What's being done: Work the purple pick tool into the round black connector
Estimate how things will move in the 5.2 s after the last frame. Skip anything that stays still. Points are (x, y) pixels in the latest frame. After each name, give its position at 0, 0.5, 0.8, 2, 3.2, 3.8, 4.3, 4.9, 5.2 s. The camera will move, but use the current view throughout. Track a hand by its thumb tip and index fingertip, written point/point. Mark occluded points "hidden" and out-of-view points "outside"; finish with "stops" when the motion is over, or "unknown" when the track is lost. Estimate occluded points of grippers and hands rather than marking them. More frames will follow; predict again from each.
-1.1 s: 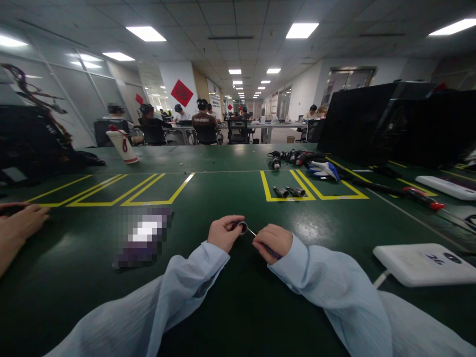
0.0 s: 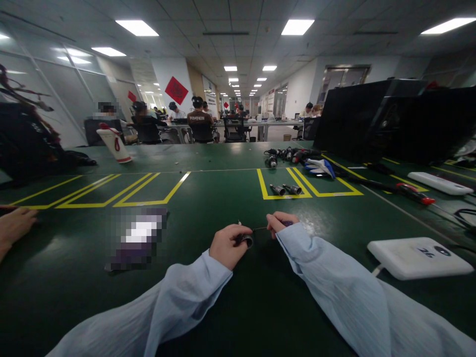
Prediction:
purple-handled pick tool: (273, 226) (273, 227) (272, 228) (279, 219) (272, 239) (270, 238) stops
round black connector: (246, 240) (246, 240) (246, 241) (238, 225) stops
left hand: (245, 243)/(254, 234) (246, 242)/(253, 232) (245, 241)/(252, 232) (241, 231)/(237, 216) (246, 233)/(240, 222) stops
right hand: (266, 215)/(270, 230) (267, 215)/(270, 231) (267, 216)/(270, 231) (280, 207)/(278, 222) (262, 230)/(261, 245) (259, 232)/(259, 245) (260, 228)/(258, 241) (258, 230)/(258, 244) (256, 231)/(256, 243)

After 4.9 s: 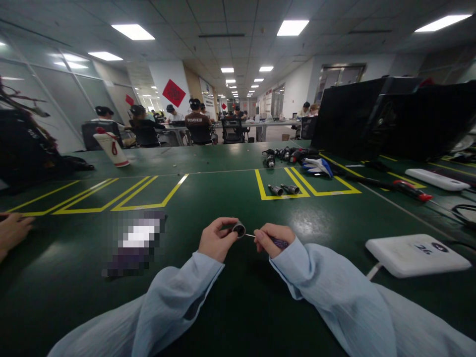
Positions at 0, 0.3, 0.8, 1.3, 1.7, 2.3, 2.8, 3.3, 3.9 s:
purple-handled pick tool: (266, 239) (264, 238) (262, 231) (263, 233) (262, 238) (262, 245) (273, 226) (258, 200) (250, 198)
round black connector: (239, 230) (237, 229) (236, 228) (236, 227) (235, 229) (235, 233) (237, 248) (231, 202) (233, 196)
left hand: (242, 233)/(237, 222) (241, 232)/(236, 222) (239, 232)/(235, 221) (240, 230)/(234, 220) (239, 229)/(234, 221) (237, 230)/(236, 224) (243, 259)/(245, 238) (237, 206)/(234, 195) (240, 200)/(237, 199)
right hand: (256, 231)/(256, 245) (253, 233)/(254, 245) (257, 223)/(256, 235) (256, 227)/(254, 237) (253, 236)/(253, 246) (252, 243)/(254, 252) (278, 207)/(284, 222) (262, 193)/(260, 197) (247, 193)/(246, 198)

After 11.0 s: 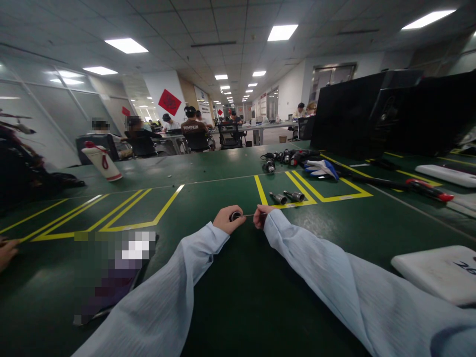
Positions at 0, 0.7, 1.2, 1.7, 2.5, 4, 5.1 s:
purple-handled pick tool: (257, 215) (268, 218) (286, 240) (288, 237) (288, 235) (306, 227) (302, 250)
round black connector: (234, 216) outside (283, 338) (278, 321) (266, 286) (267, 286) (264, 275)
left hand: (245, 218)/(242, 219) outside outside outside (290, 292)/(280, 285) (271, 300)/(275, 280) (270, 289)/(275, 261)
right hand: (255, 204)/(258, 215) (268, 201)/(274, 216) (283, 221)/(289, 239) (286, 219)/(290, 237) (285, 219)/(289, 236) (299, 210)/(301, 224) (300, 229)/(303, 249)

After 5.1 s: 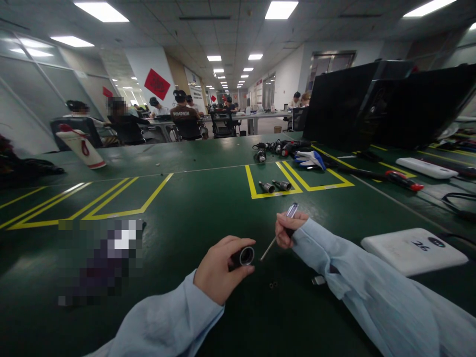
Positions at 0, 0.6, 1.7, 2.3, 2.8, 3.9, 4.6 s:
purple-handled pick tool: (280, 233) (283, 252) (290, 243) (282, 249) (285, 244) (281, 246) (281, 241)
round black connector: (245, 257) (246, 255) (246, 259) (250, 261) (264, 273) (266, 275) (259, 266)
left hand: (250, 268)/(256, 245) (250, 261)/(254, 240) (249, 256)/(254, 242) (253, 263)/(258, 245) (270, 280)/(277, 262) (271, 279)/(277, 262) (261, 268)/(265, 250)
right hand: (279, 215)/(281, 232) (271, 256)/(270, 266) (271, 255)/(284, 267) (265, 264)/(278, 273) (267, 259)/(279, 270) (265, 257)/(276, 267) (262, 251)/(274, 261)

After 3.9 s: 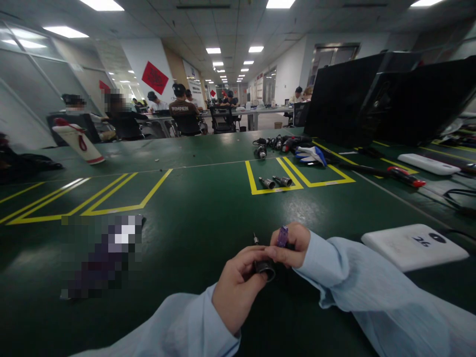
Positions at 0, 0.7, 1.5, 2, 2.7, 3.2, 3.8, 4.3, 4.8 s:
purple-handled pick tool: (281, 241) (281, 236) (291, 258) (290, 238) (288, 249) (282, 229) (244, 195) (240, 199) (239, 199)
round black connector: (266, 270) (258, 261) (248, 248) (247, 249) (246, 249) (234, 227) (220, 198) stops
left hand: (271, 274)/(277, 257) (261, 263)/(265, 245) (254, 247)/(253, 233) (253, 247)/(253, 232) (253, 245)/(253, 232) (239, 223)/(239, 215) (218, 194)/(221, 190) (222, 197)/(225, 190) (224, 197)/(226, 188)
right hand: (265, 253)/(276, 263) (262, 246)/(274, 256) (271, 262)/(267, 263) (272, 251)/(285, 263) (272, 266)/(284, 272) (272, 221)/(278, 237) (238, 190)/(236, 194) (231, 196)/(230, 198) (231, 198)/(228, 198)

